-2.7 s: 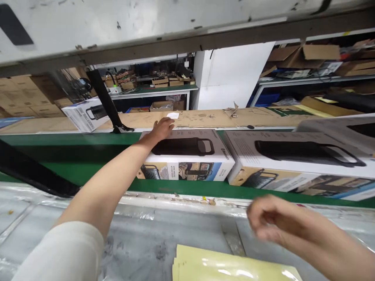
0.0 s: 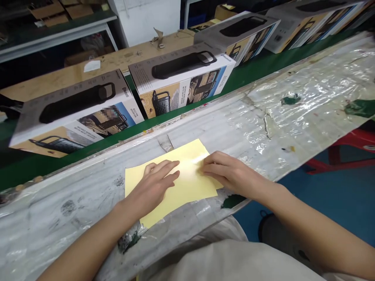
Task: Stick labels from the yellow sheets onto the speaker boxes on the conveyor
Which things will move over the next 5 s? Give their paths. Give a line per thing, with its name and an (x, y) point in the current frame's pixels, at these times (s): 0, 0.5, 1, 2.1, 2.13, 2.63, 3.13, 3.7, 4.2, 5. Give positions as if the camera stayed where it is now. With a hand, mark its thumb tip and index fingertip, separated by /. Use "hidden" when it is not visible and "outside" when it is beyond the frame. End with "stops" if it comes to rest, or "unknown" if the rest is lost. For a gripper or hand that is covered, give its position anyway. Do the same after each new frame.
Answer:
speaker box: (77, 117) (77, 117) (77, 117) (39, 132) (38, 132) (37, 135) (33, 137) (19, 135) (13, 135) (6, 146)
stack of yellow label sheets: (173, 181) (175, 183) (181, 184) (168, 180) (168, 180) (168, 180) (168, 180) (168, 180) (169, 184) (170, 183)
clear round sticker: hidden hidden (200, 157) (80, 86) (79, 86) (76, 100) (86, 109) hidden hidden hidden
left hand: (167, 179)/(179, 177) (167, 180)/(181, 178) (166, 179)/(180, 176) (88, 109)/(77, 99) (86, 109)/(75, 99) (83, 110)/(69, 96) (79, 113)/(71, 96) (78, 112)/(82, 110) (63, 95)/(46, 86) (179, 192)/(190, 181)
right hand: (207, 170)/(199, 174) (200, 167)/(192, 172) (212, 169)/(217, 173) (81, 95)/(80, 83) (80, 95)/(80, 83) (71, 106)/(73, 95) (73, 99)/(79, 103) (133, 154)/(137, 152) (201, 179)/(194, 182) (209, 183)/(211, 190)

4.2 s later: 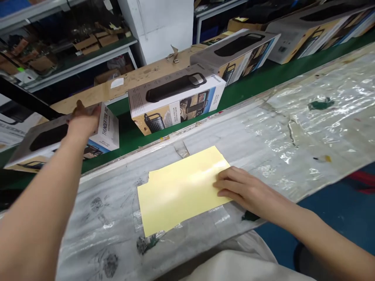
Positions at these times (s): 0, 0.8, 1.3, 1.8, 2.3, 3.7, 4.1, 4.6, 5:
speaker box: (62, 140) (56, 149) stops
stack of yellow label sheets: (186, 189) (187, 188) (191, 188) (191, 188) (191, 188) (194, 177) (168, 180) stops
clear round sticker: hidden (221, 178) (176, 111) (161, 106) hidden hidden hidden hidden hidden
left hand: (100, 108)/(88, 102) (197, 197)/(208, 187) (166, 121)/(165, 109) (161, 115)/(160, 106) (159, 117)/(161, 104) (198, 196)/(200, 183) (112, 121)/(108, 120) (112, 123)/(113, 116) (109, 124)/(111, 117)
right hand: (220, 185)/(212, 188) (229, 190)/(231, 198) (180, 116)/(177, 112) (166, 109)/(159, 101) (169, 98)/(168, 96) (209, 157)/(216, 159) (129, 108)/(133, 99) (97, 118)/(96, 112) (107, 111)/(101, 111)

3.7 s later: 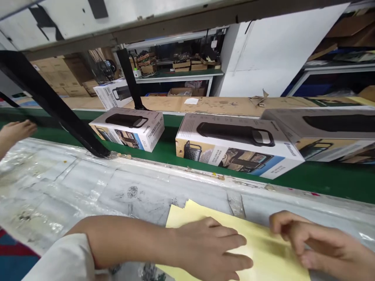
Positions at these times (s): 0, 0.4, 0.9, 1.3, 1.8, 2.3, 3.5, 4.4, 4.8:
stack of yellow label sheets: (240, 246) (206, 222) (206, 222) (206, 222) (206, 222) (206, 222) (250, 270) stops
left hand: outside/(248, 263) (187, 131)/(182, 128) (183, 132)/(185, 126) (181, 132)/(183, 126) (178, 131)/(179, 126) (181, 132)/(177, 126) outside (191, 227)/(199, 243) (198, 230)/(201, 239)
right hand: (289, 247)/(297, 257) (216, 131)/(220, 124) (174, 121)/(175, 116) (181, 119)/(177, 117) (176, 123)/(169, 124) (264, 240)/(251, 227) (202, 278)/(193, 278) (199, 264)/(185, 263) (197, 261)/(188, 264)

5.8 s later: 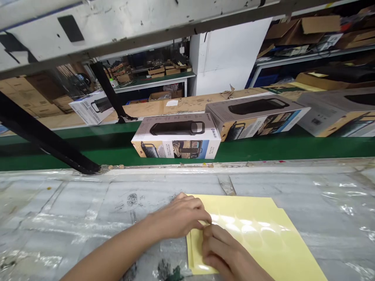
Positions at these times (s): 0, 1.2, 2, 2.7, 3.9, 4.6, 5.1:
speaker box: (176, 137) (176, 137) (176, 137) (176, 137) (176, 137) (176, 137) (141, 137)
stack of yellow label sheets: (249, 237) (221, 203) (221, 203) (241, 237) (247, 241) (252, 240) (226, 219)
clear round sticker: hidden hidden hidden hidden hidden (215, 190) (186, 124)
left hand: (203, 226)/(207, 224) (164, 117)/(164, 120) (171, 115)/(163, 116) (194, 228)/(191, 197) (189, 227)/(187, 196) (186, 212)/(190, 207) (179, 131)/(173, 122)
right hand: (207, 250)/(209, 267) (169, 117)/(168, 110) (194, 183)/(193, 190) (196, 206)/(191, 212) (195, 207)/(197, 215) (216, 193)/(219, 191) (185, 124)/(191, 119)

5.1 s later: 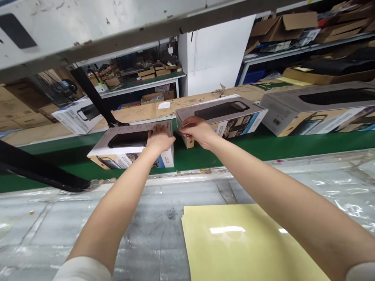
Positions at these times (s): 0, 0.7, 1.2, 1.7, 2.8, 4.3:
speaker box: (132, 147) (122, 148) (114, 150) (119, 149) (113, 151) (103, 154)
clear round sticker: (179, 131) (161, 132) hidden hidden (147, 134) (136, 135)
left hand: (172, 138)/(165, 127) (163, 139)/(153, 128) (157, 140)/(159, 133) (145, 134)/(149, 128) (149, 146)/(147, 127) (135, 134)/(134, 137)
right hand: (178, 130)/(183, 125) (155, 136)/(159, 129) unknown

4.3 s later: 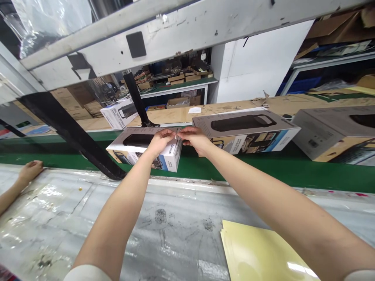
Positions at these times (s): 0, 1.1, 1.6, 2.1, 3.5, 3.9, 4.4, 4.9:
speaker box: (145, 148) (141, 148) (138, 147) (139, 147) (140, 151) stops
stack of yellow label sheets: (267, 254) (267, 254) (267, 254) (267, 254) (267, 254) outside outside outside
clear round sticker: (177, 135) (171, 139) (171, 145) hidden hidden hidden hidden hidden
left hand: (177, 133)/(174, 136) (172, 144)/(168, 131) (169, 144)/(170, 135) (166, 145)/(170, 140) (218, 173)/(208, 164) (243, 238)/(247, 232) (244, 237)/(252, 239) (245, 237)/(251, 239)
right hand: (174, 134)/(180, 134) (166, 140)/(173, 134) (166, 135)/(166, 138) (162, 153)/(163, 155) (299, 210)/(290, 197) (247, 261)/(245, 273) (252, 269)/(245, 278) (250, 271)/(244, 275)

